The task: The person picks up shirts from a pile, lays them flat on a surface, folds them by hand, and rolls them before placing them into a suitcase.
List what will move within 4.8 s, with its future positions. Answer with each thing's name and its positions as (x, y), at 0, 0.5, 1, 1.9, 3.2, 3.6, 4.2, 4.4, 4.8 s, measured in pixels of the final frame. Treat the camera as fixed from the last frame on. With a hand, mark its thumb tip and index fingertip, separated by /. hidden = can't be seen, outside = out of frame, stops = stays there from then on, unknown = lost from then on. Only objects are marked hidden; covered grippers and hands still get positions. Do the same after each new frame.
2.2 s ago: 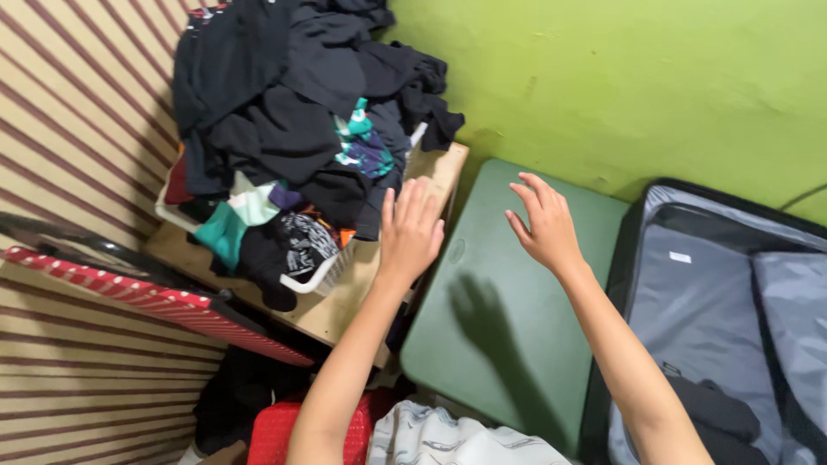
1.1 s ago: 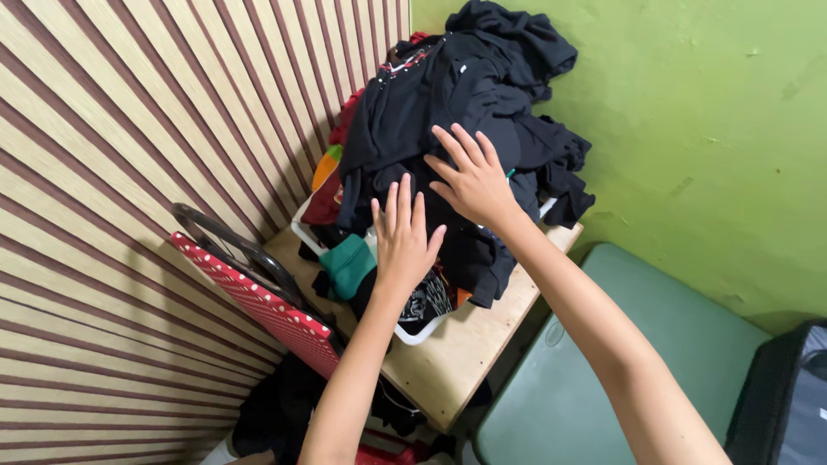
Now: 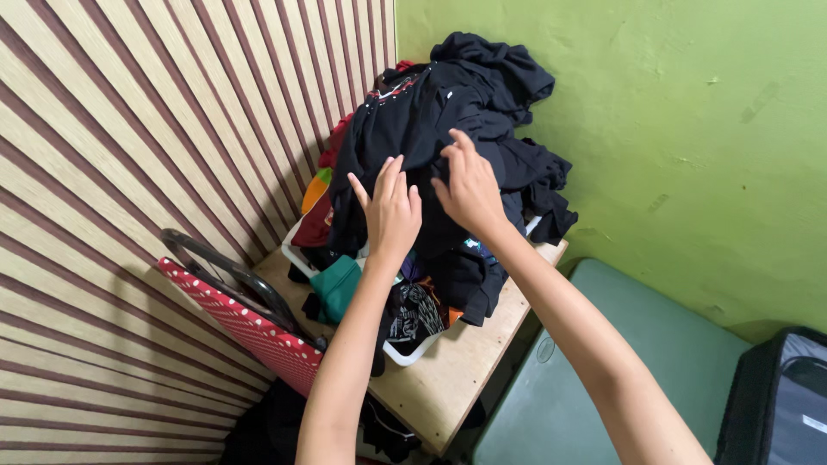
black T-shirt with red and white print: (401, 129) (400, 150) (438, 169) (523, 216) (700, 445) outside outside outside (599, 458)
left hand: (416, 188)/(405, 172) (462, 216)/(477, 205) (503, 255)/(518, 249) (481, 228)/(493, 209) (633, 423)/(651, 399) outside (556, 370)/(557, 355) (556, 367)/(556, 361) (548, 348)/(546, 344)
right hand: (434, 184)/(441, 149) (468, 151)/(461, 123) (528, 151)/(526, 139) (601, 276)/(641, 276) (743, 385)/(770, 376) (730, 427)/(739, 411) outside/(690, 448) (684, 464)/(684, 449) (676, 443)/(678, 431)

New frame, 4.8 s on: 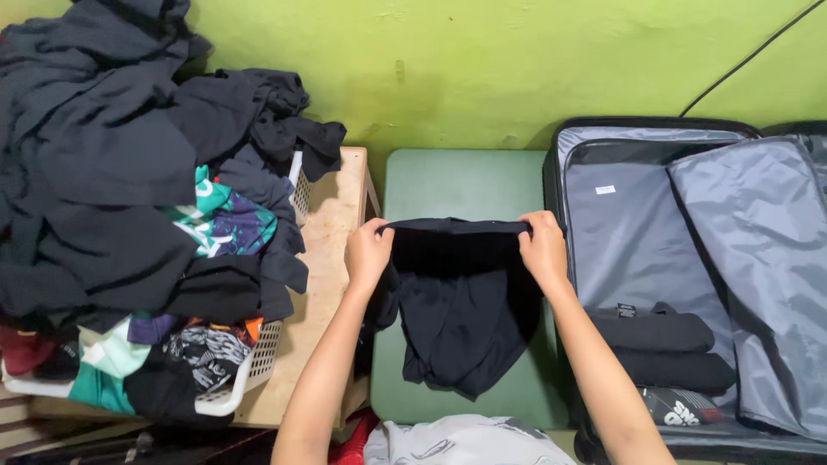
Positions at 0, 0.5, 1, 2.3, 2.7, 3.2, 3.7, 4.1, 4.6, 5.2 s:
black T-shirt with red and white print: (461, 300) (460, 286) (456, 271) (456, 257) (445, 261) (454, 277) (461, 298) (458, 324) (463, 317) (456, 304)
left hand: (389, 229)/(386, 225) (393, 203)/(389, 197) (420, 222)/(412, 199) (405, 352)/(388, 321) (386, 346)/(373, 318) (407, 395)/(385, 350) (357, 375)/(345, 359) (363, 401)/(344, 386) (358, 426)/(346, 414) (488, 446)/(468, 414)
right hand: (524, 231)/(521, 220) (517, 189)/(517, 184) (494, 193)/(491, 177) (466, 364)/(456, 339) (484, 355)/(475, 328) (475, 382)/(507, 352) (540, 375)/(542, 363) (516, 400)/(542, 376) (532, 412)/(548, 391) (486, 414)/(482, 404)

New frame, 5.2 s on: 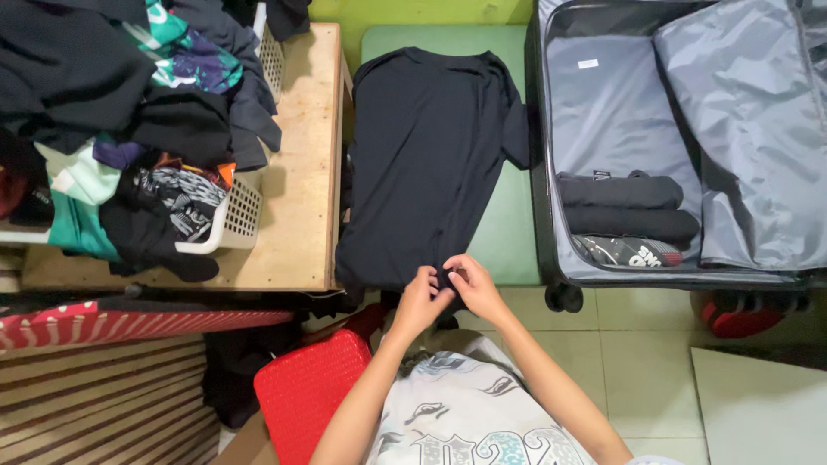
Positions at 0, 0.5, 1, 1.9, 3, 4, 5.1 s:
black T-shirt with red and white print: (424, 171) (424, 168) (411, 165) (399, 156) (414, 161) (411, 171) (411, 175)
left hand: (454, 300)/(437, 274) (363, 265)/(361, 260) (421, 275)/(417, 266) (330, 229)/(321, 228) (452, 255)/(459, 256) (437, 258)/(433, 267) (438, 155)/(434, 138)
right hand: (454, 274)/(450, 266) (471, 240)/(473, 227) (449, 222)/(456, 206) (472, 173)/(485, 161) (559, 3)/outside (448, 78)/(443, 49) (439, 187)/(441, 180)

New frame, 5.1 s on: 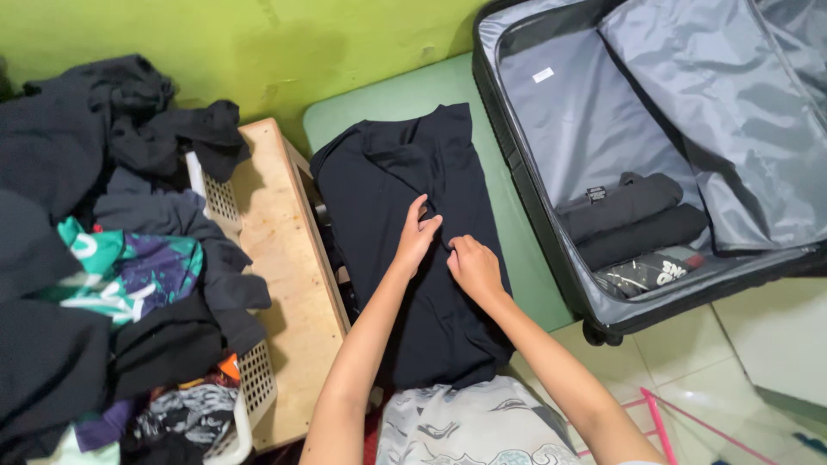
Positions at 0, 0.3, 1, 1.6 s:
black T-shirt with red and white print: (420, 248) (420, 249) (423, 236) (419, 218)
left hand: (439, 218)/(426, 197) (426, 198)/(417, 182) (457, 122)/(453, 117) (460, 94)/(454, 90)
right hand: (454, 252)/(453, 245) (450, 255)/(450, 251) (477, 181)/(482, 166) (488, 167)/(485, 151)

